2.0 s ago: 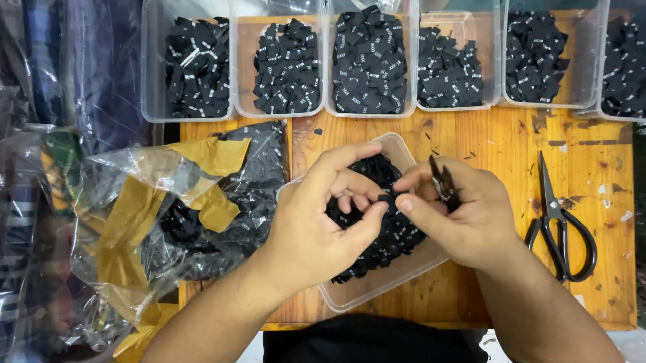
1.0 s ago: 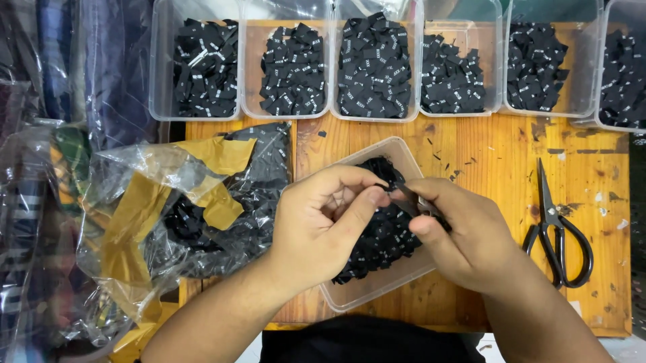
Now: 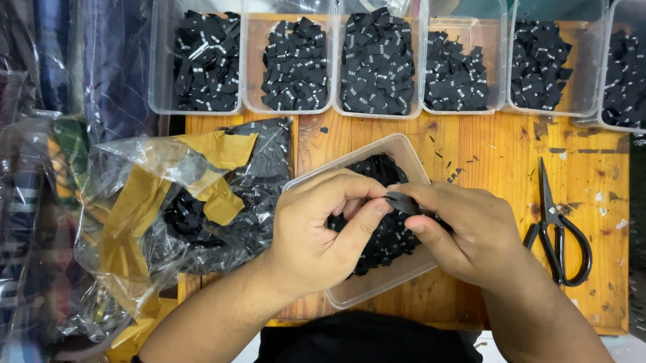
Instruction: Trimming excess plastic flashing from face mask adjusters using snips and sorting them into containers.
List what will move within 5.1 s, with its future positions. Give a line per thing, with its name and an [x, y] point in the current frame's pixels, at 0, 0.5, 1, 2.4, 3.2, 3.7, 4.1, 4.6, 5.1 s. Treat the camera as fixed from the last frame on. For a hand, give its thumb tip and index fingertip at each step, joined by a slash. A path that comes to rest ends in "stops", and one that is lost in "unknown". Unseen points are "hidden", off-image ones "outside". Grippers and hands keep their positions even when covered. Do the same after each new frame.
small black thread snips: [414, 207] [410, 209] [411, 211] [411, 212] [443, 208] [441, 201] [417, 207] [410, 212] [410, 212]
small black tag piece: [388, 198] [388, 200] [387, 202] [388, 203] [391, 202] [393, 195] [382, 186] [385, 197] [384, 198]
left hand: [383, 200]/[384, 199] [384, 203]/[386, 200] [384, 203]/[385, 205] [386, 207]/[386, 204] [382, 198]/[386, 163] [383, 199]/[369, 194] [376, 194]/[366, 175] [379, 204]/[368, 187] [377, 206]/[366, 192]
right hand: [411, 223]/[394, 192] [416, 226]/[397, 193] [411, 225]/[393, 199] [410, 226]/[397, 193] [405, 212]/[406, 198] [417, 208]/[407, 192] [410, 221]/[401, 206] [405, 221]/[395, 211] [402, 223]/[391, 212]

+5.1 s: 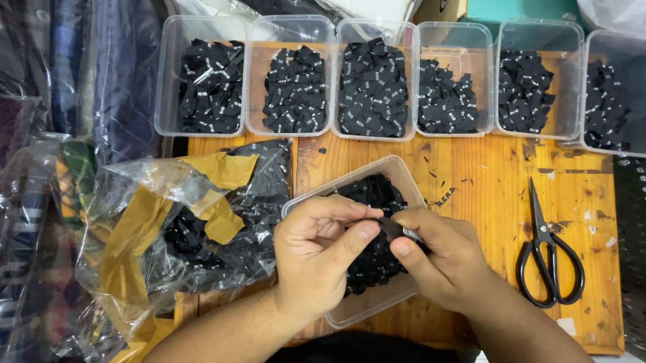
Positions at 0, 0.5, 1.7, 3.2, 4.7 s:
small black thread snips: [406, 233] [405, 235] [429, 226] [444, 220] [469, 163]
small black tag piece: [382, 220] [383, 221] [395, 227] hidden hidden
left hand: [374, 227]/[364, 214] [374, 228]/[363, 212] [392, 235]/[376, 224] [281, 139]/[276, 128] [362, 248]/[392, 235]
right hand: [399, 244]/[387, 232] [399, 244]/[390, 234] [404, 239]/[404, 222] [426, 229]/[413, 209] [445, 163]/[438, 158]

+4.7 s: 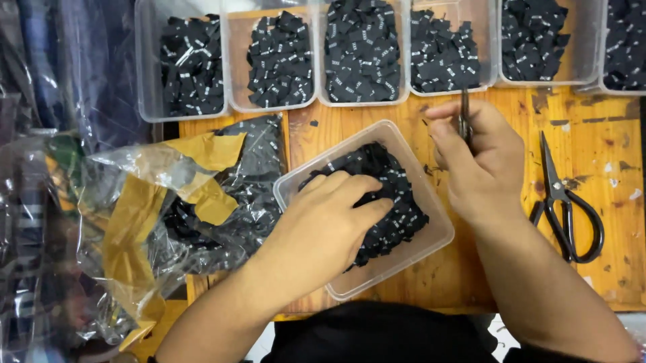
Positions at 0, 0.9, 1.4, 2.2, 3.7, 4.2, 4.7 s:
small black thread snips: [465, 119] [467, 124] [462, 126] [430, 183] [421, 180] [413, 188] [406, 196]
small black tag piece: hidden hidden hidden [370, 196] [370, 197] [369, 185] [351, 187]
left hand: [358, 220]/[387, 204] [396, 224]/[396, 229] [391, 222]/[395, 228] [370, 205]/[372, 177] [362, 200]/[373, 197] [361, 193]/[367, 184] [345, 191]/[349, 192]
right hand: [439, 122]/[431, 118] [437, 122]/[431, 117] [431, 126]/[426, 118] [398, 201]/[391, 189] [418, 184]/[383, 176] [405, 198]/[394, 179] [400, 207]/[394, 189]

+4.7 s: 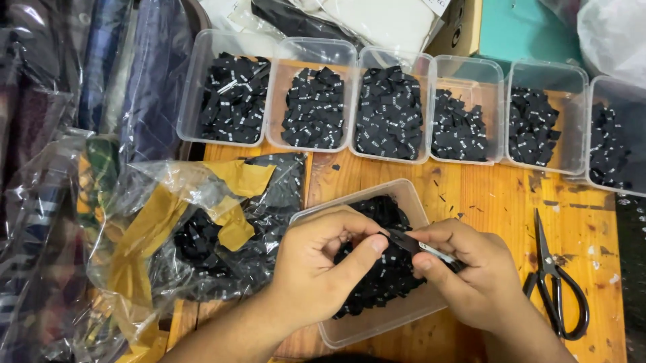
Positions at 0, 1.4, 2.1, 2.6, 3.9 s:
left hand: [380, 236]/[382, 238] [384, 236]/[390, 231] [386, 240]/[392, 236] [387, 237]/[393, 235] [380, 237]/[385, 218]
right hand: [418, 259]/[412, 241] [411, 263]/[404, 239] [410, 264]/[407, 238] [411, 263]/[406, 239] [425, 248]/[422, 228]

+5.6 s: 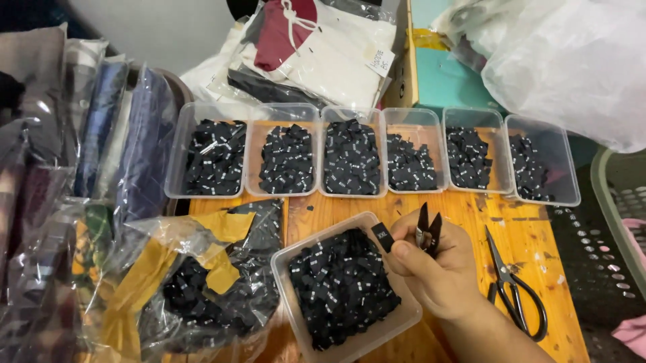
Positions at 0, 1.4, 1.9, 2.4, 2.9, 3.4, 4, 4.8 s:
small black thread snips: [428, 232] [435, 258] [425, 253] [410, 264] [379, 290] [373, 296] stops
small black tag piece: [384, 237] [381, 265] [383, 267] [371, 276] [350, 279] stops
right hand: [398, 245]/[395, 242] [400, 270]/[396, 259] [389, 268]/[394, 267] [404, 280]/[388, 275] [385, 300]/[357, 288] [377, 303]/[355, 297] stops

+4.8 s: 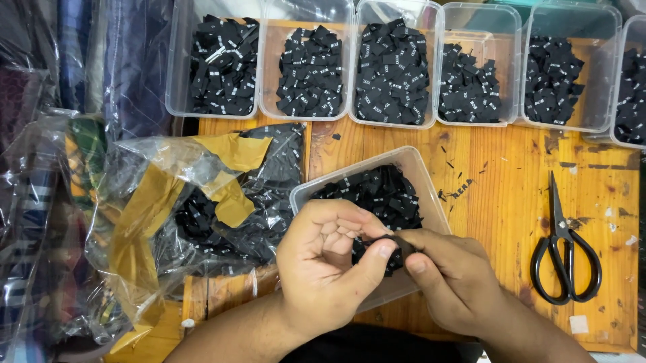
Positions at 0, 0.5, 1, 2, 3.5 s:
small black thread snips: [407, 250] [434, 232] [417, 248] [411, 252] [467, 219]
small black tag piece: [390, 238] [389, 228] [387, 237] [396, 244] [417, 231]
left hand: [388, 245]/[367, 221] [386, 236]/[377, 218] [384, 244]/[375, 223] [391, 250]/[381, 233] [407, 246]/[405, 222]
right hand: [411, 260]/[385, 247] [442, 246]/[404, 230] [419, 260]/[400, 254] [413, 265]/[399, 256] [439, 225]/[434, 235]

